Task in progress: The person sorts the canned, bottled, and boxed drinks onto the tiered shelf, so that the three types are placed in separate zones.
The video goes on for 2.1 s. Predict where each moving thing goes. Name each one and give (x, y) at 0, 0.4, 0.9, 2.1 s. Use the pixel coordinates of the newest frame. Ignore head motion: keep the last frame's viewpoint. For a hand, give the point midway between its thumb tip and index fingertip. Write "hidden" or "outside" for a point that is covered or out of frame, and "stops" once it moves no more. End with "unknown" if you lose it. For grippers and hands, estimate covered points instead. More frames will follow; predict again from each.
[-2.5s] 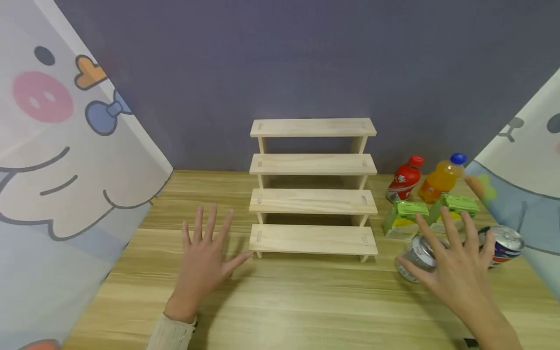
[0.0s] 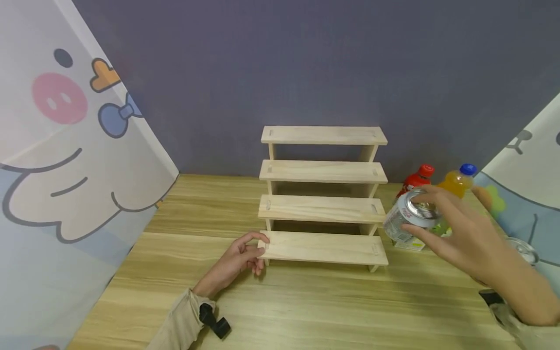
silver drink can: (409, 217) (383, 196) (354, 161) (303, 113)
right hand: (416, 219) (388, 197) (350, 154) (296, 94)

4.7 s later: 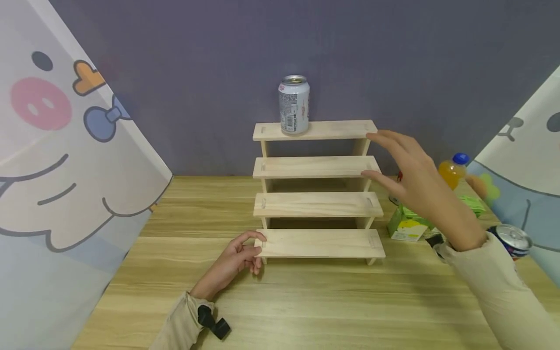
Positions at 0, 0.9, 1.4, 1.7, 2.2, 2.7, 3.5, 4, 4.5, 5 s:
green pear juice box: (408, 226) (408, 226) (407, 222) (407, 222) (407, 223) (408, 223) (408, 214) (412, 198) (418, 165) (397, 137)
right hand: (370, 156) (405, 204) (410, 214) (413, 214) (413, 212) (417, 216) (420, 208) (422, 188) (431, 154) (407, 125)

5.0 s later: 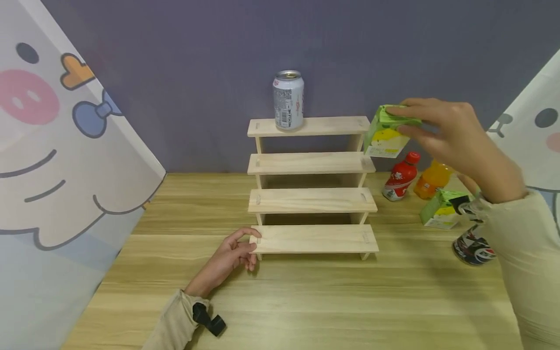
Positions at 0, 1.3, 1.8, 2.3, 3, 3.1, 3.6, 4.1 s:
green pear juice box: (390, 131) (350, 99) stops
right hand: (400, 120) (355, 77) (352, 77) (360, 78) (417, 110) (425, 119) (465, 173) (493, 210)

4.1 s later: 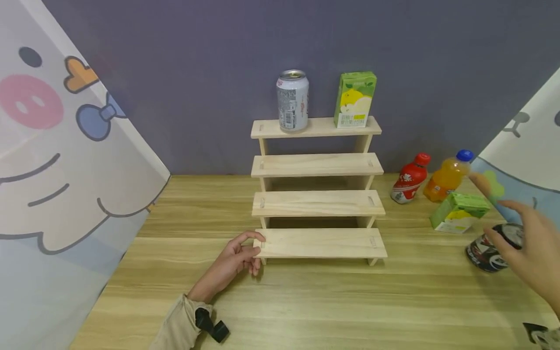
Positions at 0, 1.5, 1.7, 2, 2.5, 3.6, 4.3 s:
blue Pepsi can: (493, 248) (498, 249) (497, 249) (496, 247) (485, 233) (434, 193) (389, 158)
right hand: (507, 213) (512, 238) unknown

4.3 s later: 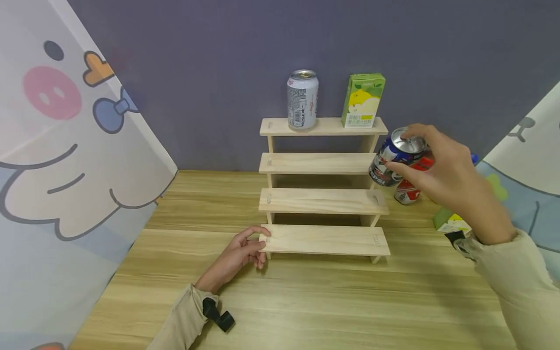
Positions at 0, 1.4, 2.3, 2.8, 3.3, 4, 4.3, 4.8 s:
blue Pepsi can: (396, 157) (305, 141) stops
green pear juice box: (450, 222) (450, 222) (450, 222) (450, 222) (450, 222) (450, 222) (450, 222) (458, 211)
right hand: (401, 152) (298, 129) (305, 130) (335, 145) (386, 174) (452, 181) (460, 188) (462, 202)

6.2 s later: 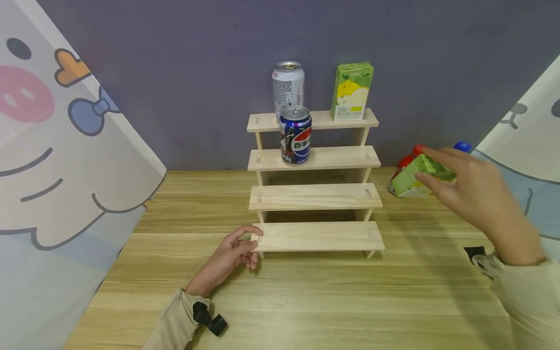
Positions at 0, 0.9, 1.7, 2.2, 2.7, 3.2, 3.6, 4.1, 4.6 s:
green pear juice box: (418, 175) (392, 142) (356, 135) (352, 135) (356, 135) stops
right hand: (426, 162) (393, 126) (350, 112) (354, 117) (365, 124) (387, 131) (403, 136) (409, 142) (415, 149)

